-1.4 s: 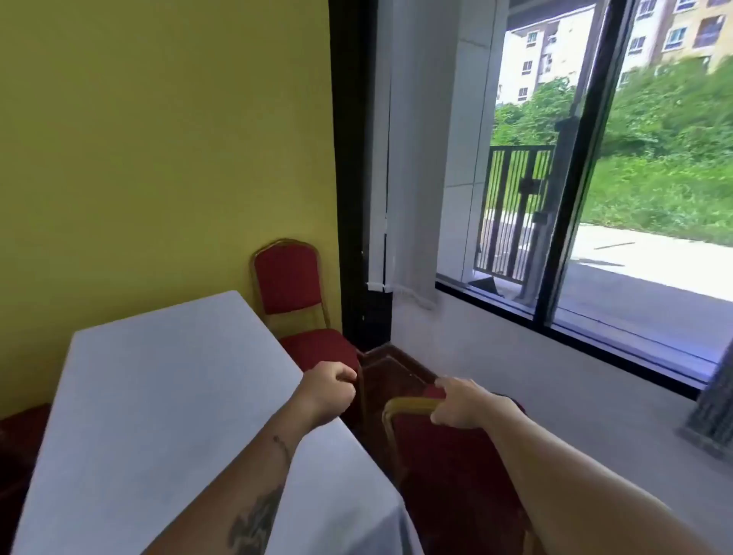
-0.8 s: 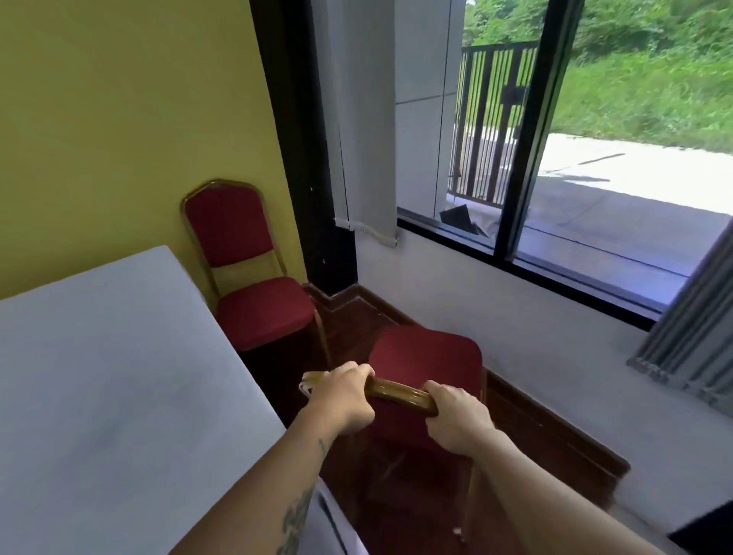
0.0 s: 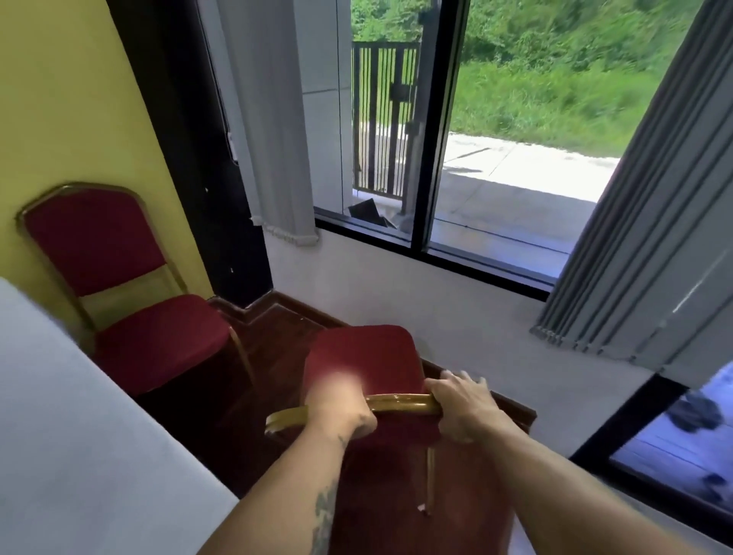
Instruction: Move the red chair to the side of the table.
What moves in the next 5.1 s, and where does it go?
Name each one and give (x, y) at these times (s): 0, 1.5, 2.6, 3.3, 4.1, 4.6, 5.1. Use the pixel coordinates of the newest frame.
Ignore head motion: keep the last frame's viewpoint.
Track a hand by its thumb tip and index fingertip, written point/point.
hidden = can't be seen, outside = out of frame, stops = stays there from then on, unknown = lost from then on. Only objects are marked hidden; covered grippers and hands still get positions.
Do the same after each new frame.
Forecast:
red chair with gold frame: (372, 395) (426, 365) (383, 348) (420, 319) (378, 350) (351, 358) (318, 341)
left hand: (355, 414)/(352, 404) (388, 397)/(395, 400) (402, 385)/(402, 383) (447, 350)/(445, 350) (422, 368)/(414, 368) (401, 353)/(386, 358) (363, 321)/(357, 326)
right hand: (447, 420)/(429, 401) (473, 339)/(472, 349) (441, 310)/(438, 313) (451, 272)/(447, 278) (395, 287)/(395, 289) (349, 289)/(345, 291) (303, 276)/(297, 279)

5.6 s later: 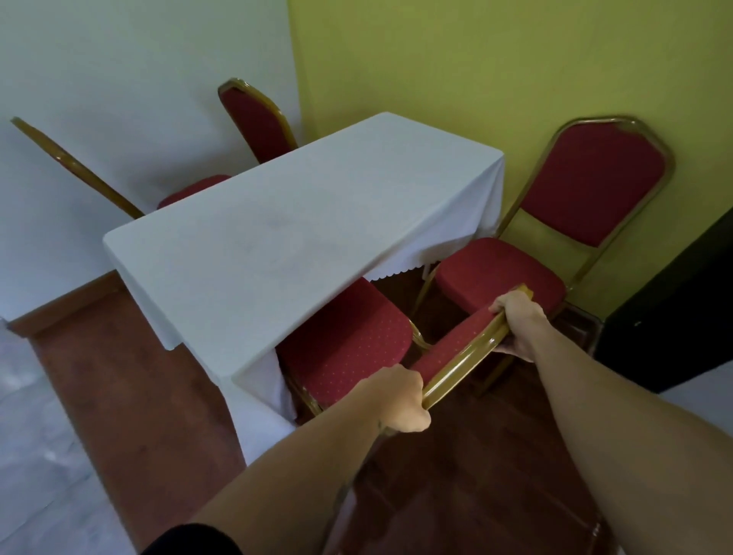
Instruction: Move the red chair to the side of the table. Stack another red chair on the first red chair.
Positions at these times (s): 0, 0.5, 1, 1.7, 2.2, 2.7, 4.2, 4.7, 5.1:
red chair with gold frame: (384, 349) (372, 343) (385, 346) hidden hidden hidden hidden (358, 345) (358, 345)
red chair with gold frame: (547, 243) (547, 243) (547, 243) (547, 243) (547, 243) (564, 230) (539, 252) (532, 262) (533, 264)
left hand: (416, 410)/(413, 396) (399, 375)/(394, 369) (498, 281)/(489, 283) (615, 175)/(608, 189) (646, 126)/(630, 136) (649, 119)/(620, 125) (695, 208)/(664, 205) (709, 194)/(635, 202) (677, 205)/(634, 199)
right hand: (492, 312)/(492, 313) (471, 285)/(490, 280) (519, 262)/(519, 271) (709, 197)/(706, 185) (701, 162)/(702, 155) (666, 156)/(669, 153) (712, 170)/(699, 169) (654, 159)/(657, 159) (661, 172)/(661, 166)

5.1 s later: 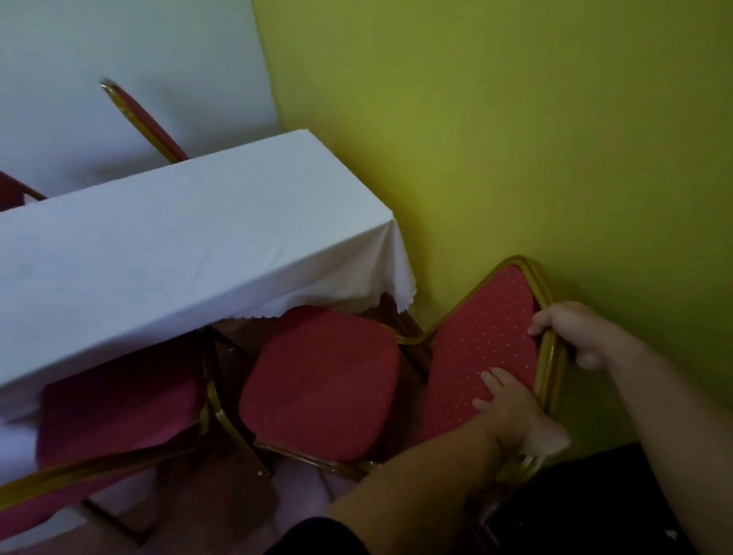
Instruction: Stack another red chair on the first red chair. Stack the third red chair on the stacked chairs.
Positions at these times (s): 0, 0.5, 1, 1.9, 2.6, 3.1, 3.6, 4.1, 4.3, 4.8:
red chair with gold frame: (407, 378) (409, 386) (355, 368) (311, 341) (296, 335) outside stops
right hand: (531, 338)/(538, 326) (518, 378)/(520, 374) (405, 378)/(406, 375) (318, 331)/(326, 337) (314, 302)/(354, 282) (86, 386)/(108, 375) outside outside outside outside

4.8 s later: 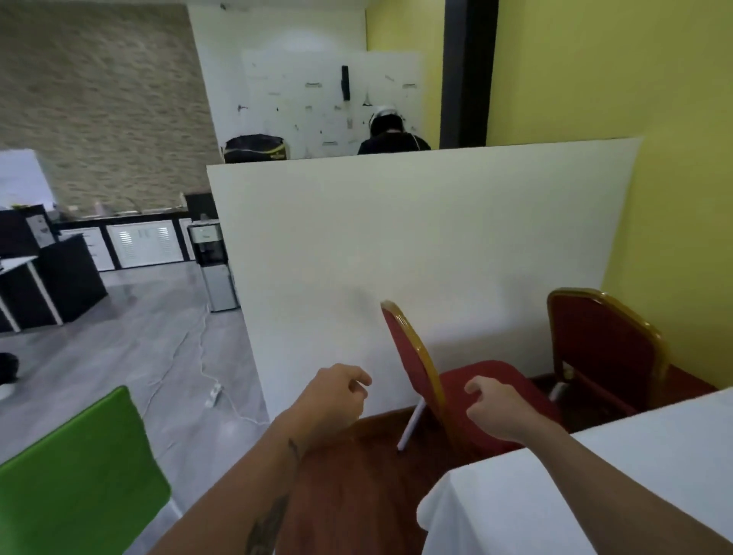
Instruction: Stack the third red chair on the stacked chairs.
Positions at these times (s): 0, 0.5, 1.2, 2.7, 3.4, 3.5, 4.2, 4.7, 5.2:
red chair with gold frame and wrapped legs: (452, 395) (443, 371) (437, 364) (448, 389) (445, 396) (445, 395) (460, 392) (469, 397) (470, 398)
left hand: (356, 389)/(372, 383) (374, 327)/(383, 309) (394, 325)/(402, 327) (407, 305)/(407, 316) (402, 320)/(405, 310) (403, 317)/(408, 305) (427, 303)/(434, 292) (446, 297)/(447, 293) (447, 298)/(451, 294)
right hand: (473, 412)/(466, 392) (415, 346)/(416, 340) (408, 352)/(412, 351) (401, 357)/(406, 357) (374, 339)/(384, 343) (373, 337)/(384, 340) (390, 322)/(412, 332) (406, 323)/(435, 332) (403, 319)/(428, 331)

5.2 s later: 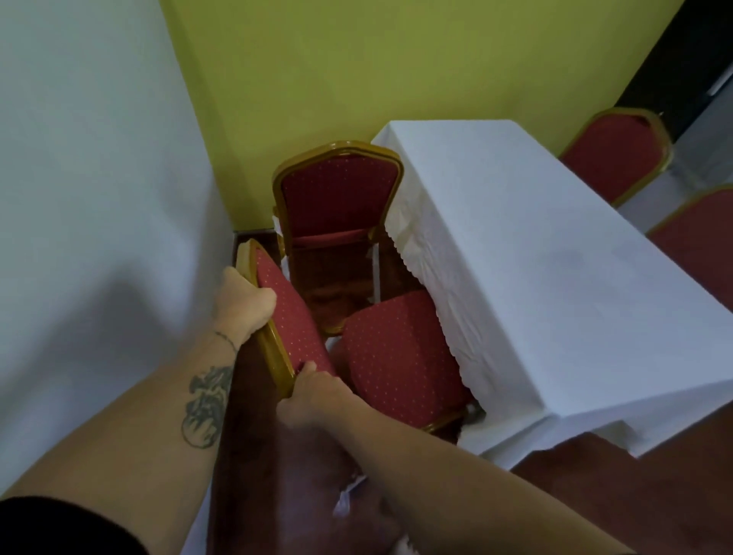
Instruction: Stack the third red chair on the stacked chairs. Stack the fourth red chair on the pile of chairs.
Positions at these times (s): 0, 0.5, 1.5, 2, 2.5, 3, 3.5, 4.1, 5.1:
red chair with gold frame and wrapped legs: (349, 352) (356, 339) (388, 303) (382, 288) stops
red chair with gold frame and wrapped legs: (336, 212) (336, 212) (336, 212) (336, 212) (343, 212) (342, 221) (341, 225) (308, 230) (327, 230)
left hand: (270, 293)/(250, 281) (281, 271)/(260, 259) (358, 238)/(332, 216) (330, 199)/(321, 199) (303, 141)/(305, 142) (303, 171)/(311, 166) (283, 173)/(301, 167) (238, 151)/(240, 166) (262, 139)/(257, 140)
right hand: (281, 405)/(316, 362) (289, 372)/(319, 343) (365, 318)/(388, 296) (371, 240)/(383, 232) (347, 161)/(362, 151) (343, 163)/(347, 144) (333, 172)/(336, 150) (316, 184)/(324, 169) (270, 179)/(280, 166)

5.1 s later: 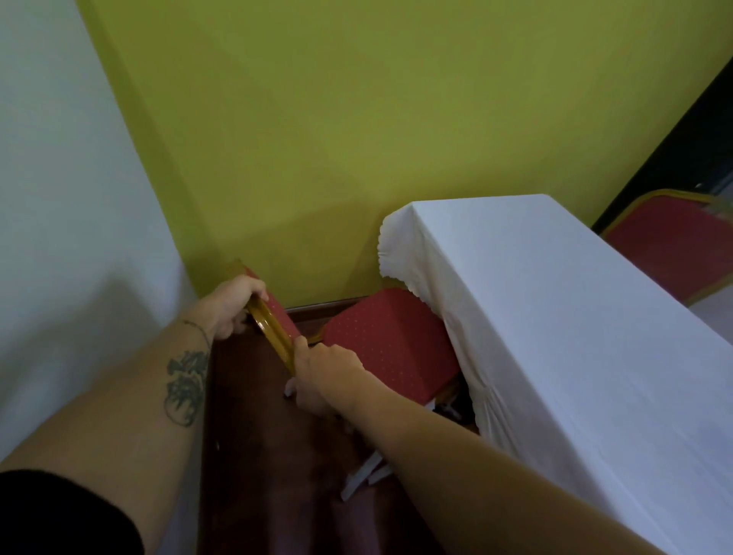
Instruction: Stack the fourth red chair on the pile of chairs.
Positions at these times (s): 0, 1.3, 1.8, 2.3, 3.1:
red chair with gold frame and wrapped legs: (447, 482) (447, 482) (447, 482) (450, 500) (454, 501)
red chair with gold frame and wrapped legs: (338, 341) (388, 302) (380, 296) (391, 318) (397, 322)
left hand: (270, 301)/(261, 298) (361, 265)/(351, 257) (362, 273)/(327, 249) (382, 317)/(381, 320) (384, 309)/(378, 319)
right hand: (290, 384)/(302, 348) (352, 321)/(371, 299) (354, 320)/(368, 289) (395, 395)/(416, 395) (409, 379)/(434, 394)

